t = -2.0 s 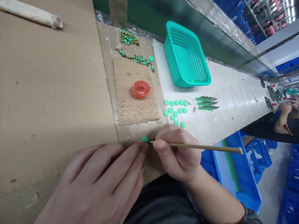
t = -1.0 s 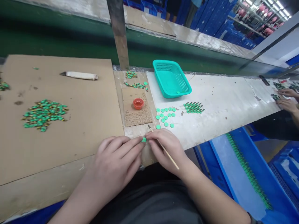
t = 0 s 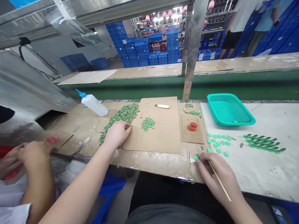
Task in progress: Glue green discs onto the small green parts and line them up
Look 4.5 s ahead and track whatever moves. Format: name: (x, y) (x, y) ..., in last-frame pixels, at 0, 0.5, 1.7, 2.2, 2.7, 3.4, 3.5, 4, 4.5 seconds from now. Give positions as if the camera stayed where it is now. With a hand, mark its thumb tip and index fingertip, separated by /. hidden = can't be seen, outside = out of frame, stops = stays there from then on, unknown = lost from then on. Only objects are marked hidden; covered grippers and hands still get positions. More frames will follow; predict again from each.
wooden glue stick with metal tip: (216, 175) (212, 186) (223, 160) (235, 148) (228, 149) (231, 149) (232, 152) (223, 149) (220, 148)
small green and gold part: hidden (171, 153) (198, 153) (199, 152) (200, 153) (201, 155) (201, 155) hidden hidden
left hand: (134, 127)/(130, 123) (165, 155)/(168, 154) (197, 152)/(195, 154) (197, 150)/(199, 152) (198, 151)/(201, 152) (200, 154)/(201, 154) stops
right hand: (199, 161)/(199, 162) (193, 168)/(190, 166) (229, 159)/(217, 146) (229, 152)/(234, 149) (222, 154)/(218, 153) (220, 156)/(217, 156) (214, 155)/(214, 158) (203, 153)/(204, 153) (203, 152)/(202, 153)

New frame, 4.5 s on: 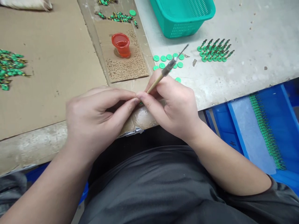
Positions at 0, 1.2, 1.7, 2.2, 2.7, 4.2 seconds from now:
wooden glue stick with metal tip: (163, 75) (164, 51) (155, 52) (156, 50) (151, 58) (194, 86)
green disc: hidden (140, 100) (139, 101) (141, 100) (140, 102) (144, 113)
left hand: (137, 98)/(141, 98) (139, 103)/(138, 97) (139, 101)/(137, 100) (138, 101)/(137, 101) (138, 101)/(137, 101) (152, 83)/(144, 107)
right hand: (136, 93)/(137, 95) (130, 95)/(146, 100) (132, 92)/(144, 101) (133, 88)/(146, 99) (133, 91)/(137, 101) (165, 96)/(165, 107)

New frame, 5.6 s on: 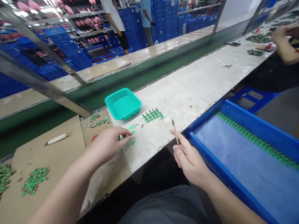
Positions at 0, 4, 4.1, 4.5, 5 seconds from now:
wooden glue stick with metal tip: (176, 136) (95, 167) stops
green disc: (133, 142) hidden (106, 170) stops
right hand: (173, 146)/(169, 131) (90, 172)/(92, 178) stops

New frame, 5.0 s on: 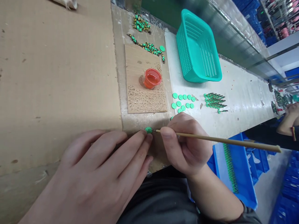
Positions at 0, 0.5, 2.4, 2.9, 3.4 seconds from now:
wooden glue stick with metal tip: (215, 139) (217, 17) (206, 133) (204, 132) (211, 132)
left hand: (142, 165)/(152, 145) (145, 161)/(156, 138) unknown
right hand: (164, 132)/(167, 146) (170, 35)/(181, 70) (160, 130)/(169, 144) (160, 130)/(167, 144) (165, 129)/(171, 142)

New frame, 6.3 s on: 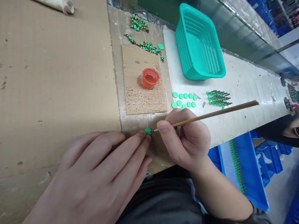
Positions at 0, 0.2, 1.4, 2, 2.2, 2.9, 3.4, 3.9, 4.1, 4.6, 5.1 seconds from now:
wooden glue stick with metal tip: (205, 116) (233, 119) (185, 168) (204, 195) outside (214, 210) (197, 171) (214, 133) (209, 127) (207, 143) (192, 131)
green disc: (148, 131) (148, 132) (151, 141) (151, 141) (151, 141) (151, 141) (151, 141) (151, 141) (151, 141) (151, 141) (152, 139)
small green and gold part: hidden hidden hidden hidden hidden outside (149, 169) (158, 144) (158, 144) (159, 145) (161, 147)
right hand: (159, 125)/(167, 137) (178, 123)/(178, 134) (162, 157)/(162, 162) (176, 176)/(171, 183) unknown

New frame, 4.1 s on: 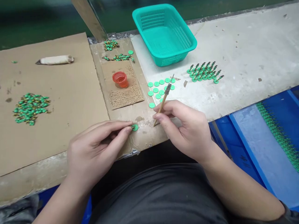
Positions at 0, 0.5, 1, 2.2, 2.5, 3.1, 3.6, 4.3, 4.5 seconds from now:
wooden glue stick with metal tip: (164, 101) (164, 116) (147, 109) (137, 117) (154, 104) (142, 99) (134, 95) (177, 121) (174, 124)
green disc: (135, 127) (135, 127) (136, 126) (137, 126) (138, 126) (137, 127) (136, 126) (126, 166) (124, 163)
small green and gold part: (133, 127) (134, 128) (135, 129) (135, 130) (135, 130) (135, 130) (127, 140) (97, 184) (95, 177)
right hand: (157, 115)/(156, 119) (156, 125)/(152, 128) (130, 125)/(136, 130) (126, 127)/(127, 128) (132, 118)/(142, 128) (128, 120)/(138, 126) (125, 117)/(133, 125) (158, 128)/(160, 136) (158, 129)/(159, 137)

